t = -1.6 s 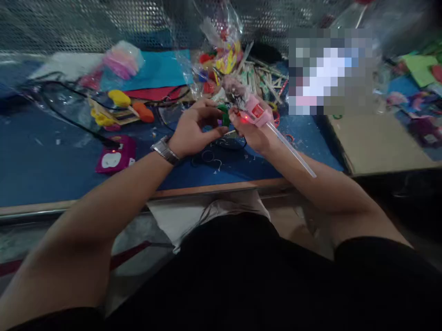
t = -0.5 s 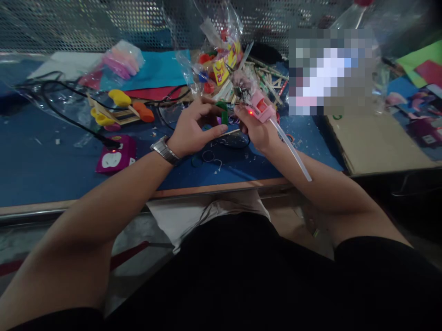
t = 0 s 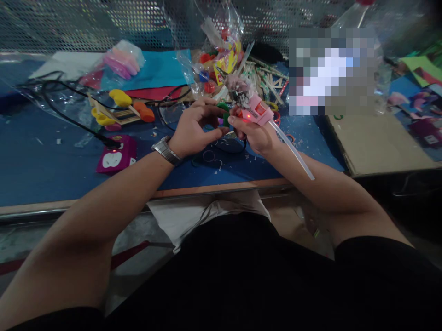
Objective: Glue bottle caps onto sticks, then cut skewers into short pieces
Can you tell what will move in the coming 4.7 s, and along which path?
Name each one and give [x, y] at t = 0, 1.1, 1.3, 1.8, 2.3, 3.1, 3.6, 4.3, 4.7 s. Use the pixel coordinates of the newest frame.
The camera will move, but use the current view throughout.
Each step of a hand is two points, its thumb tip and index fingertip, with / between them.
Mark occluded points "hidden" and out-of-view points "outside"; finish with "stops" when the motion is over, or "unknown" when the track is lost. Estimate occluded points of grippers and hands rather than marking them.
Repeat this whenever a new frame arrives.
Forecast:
pink hot glue gun: [256, 109] [252, 112] [256, 110] [254, 110] [250, 112] [251, 113] [256, 110] [256, 109] [263, 102]
left hand: [228, 135]/[225, 115] [225, 125]/[221, 117] [226, 129]/[223, 115] [229, 135]/[223, 118] [229, 133]/[224, 116] [230, 133]/[225, 119] [229, 131]/[225, 116] [231, 133]/[226, 117] [216, 113]/[223, 114]
right hand: [224, 114]/[233, 112] [225, 118]/[237, 114] [227, 113]/[236, 110] [223, 116]/[236, 114] [222, 126]/[237, 113] [224, 120]/[236, 114] [226, 112]/[233, 112] [226, 111]/[236, 111] [236, 99]/[242, 106]

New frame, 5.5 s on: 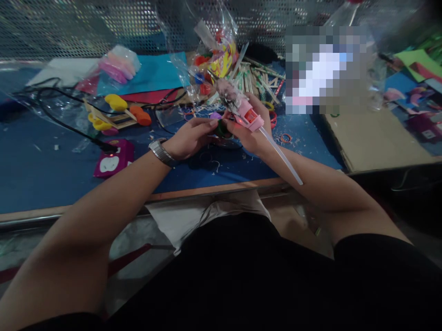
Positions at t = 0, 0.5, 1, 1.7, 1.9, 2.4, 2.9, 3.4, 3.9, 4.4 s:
pink hot glue gun: [246, 112] [250, 108] [243, 108] [250, 104] [250, 104] [240, 111] [227, 121] [225, 124] [239, 110] [252, 108]
green bottle cap: [220, 126] [222, 127] [215, 120] [213, 124] [222, 139] [219, 130] [215, 132] [211, 135] [218, 123] [217, 118]
green bottle cap: hidden [226, 130] [227, 125] [229, 119] [229, 120] hidden hidden hidden hidden [231, 142]
left hand: [218, 121]/[222, 133] [221, 126]/[224, 131] [214, 116]/[220, 122] [215, 126]/[218, 128] [222, 144]/[225, 135] [223, 146]/[226, 137] unknown
right hand: [219, 121]/[232, 114] [221, 112]/[229, 113] [217, 114]/[229, 116] [226, 112]/[232, 113] [226, 110]/[234, 112] [217, 119]/[230, 117] [213, 136]/[219, 121] [212, 134]/[218, 123] [219, 120]/[231, 114] [223, 112]/[229, 110]

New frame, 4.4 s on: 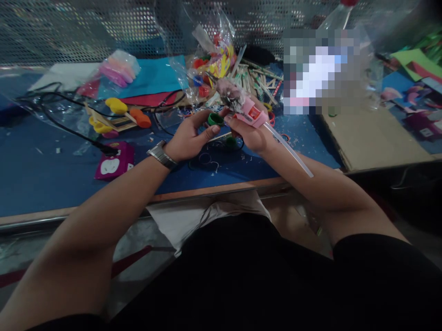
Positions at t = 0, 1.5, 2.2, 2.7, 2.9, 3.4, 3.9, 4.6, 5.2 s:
left hand: [219, 128]/[221, 123] [219, 123]/[222, 124] [213, 125]/[219, 120] [217, 125]/[217, 131] [212, 124]/[217, 131] [217, 127]/[220, 129] [214, 125]/[219, 131] [212, 119]/[217, 132] [212, 123]/[218, 129]
right hand: [221, 113]/[227, 111] [217, 112]/[225, 117] [214, 122]/[223, 118] [215, 117]/[219, 121] [215, 116]/[222, 116] [213, 125]/[225, 118] [213, 117]/[220, 120] [217, 111]/[224, 110] [213, 124]/[225, 116]

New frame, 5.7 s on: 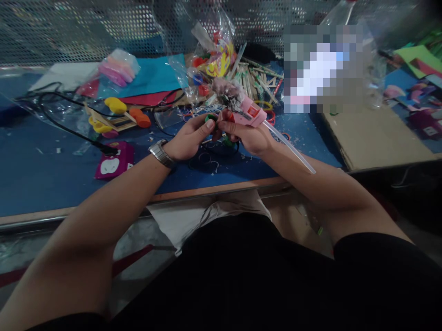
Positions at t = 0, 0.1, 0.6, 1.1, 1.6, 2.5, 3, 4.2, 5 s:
pink hot glue gun: [248, 109] [249, 110] [243, 113] [251, 104] [259, 96] [242, 111] [245, 109] [239, 114] [250, 106]
green bottle cap: [210, 120] [210, 120] [210, 120] [209, 122] [206, 123] [211, 127] [215, 127] [218, 130] [219, 127]
left hand: [212, 122]/[219, 129] [211, 121]/[220, 128] [212, 123]/[219, 126] [212, 123]/[218, 133] [209, 122]/[214, 129] [216, 131]/[220, 133] [221, 129]/[222, 132] [225, 141]/[228, 127] [223, 128]/[225, 133]

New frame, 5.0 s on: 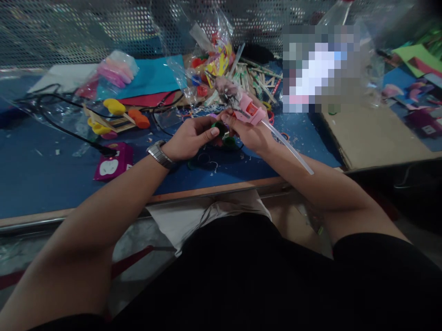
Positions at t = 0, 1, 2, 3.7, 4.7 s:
left hand: [221, 129]/[224, 134] [222, 130]/[222, 135] [219, 129]/[223, 135] [220, 149]/[219, 130] [218, 142]/[213, 121]
right hand: [216, 110]/[228, 111] [215, 119]/[227, 116] [214, 121]/[220, 116] unknown

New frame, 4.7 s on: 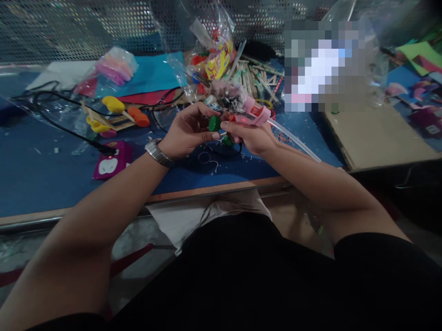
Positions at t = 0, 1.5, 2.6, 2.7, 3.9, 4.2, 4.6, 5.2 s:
pink hot glue gun: [249, 109] [246, 110] [240, 114] [237, 118] [244, 108] [246, 106] [251, 102] [251, 109]
green bottle cap: [229, 140] [229, 140] [228, 149] [228, 151] [231, 153] [232, 151] [229, 143] [229, 141]
left hand: [219, 141]/[213, 120] [219, 142]/[212, 120] [229, 161]/[231, 143] [230, 162]/[234, 143] [232, 165]/[236, 149] [233, 165]/[238, 148] [232, 159]/[235, 139] [216, 127]/[222, 124]
right hand: [214, 122]/[224, 114] [219, 123]/[228, 116] [212, 126]/[230, 115] [209, 135]/[227, 116] [215, 121]/[227, 116] [216, 119]/[227, 115] [218, 109]/[231, 112] [215, 124]/[231, 120]

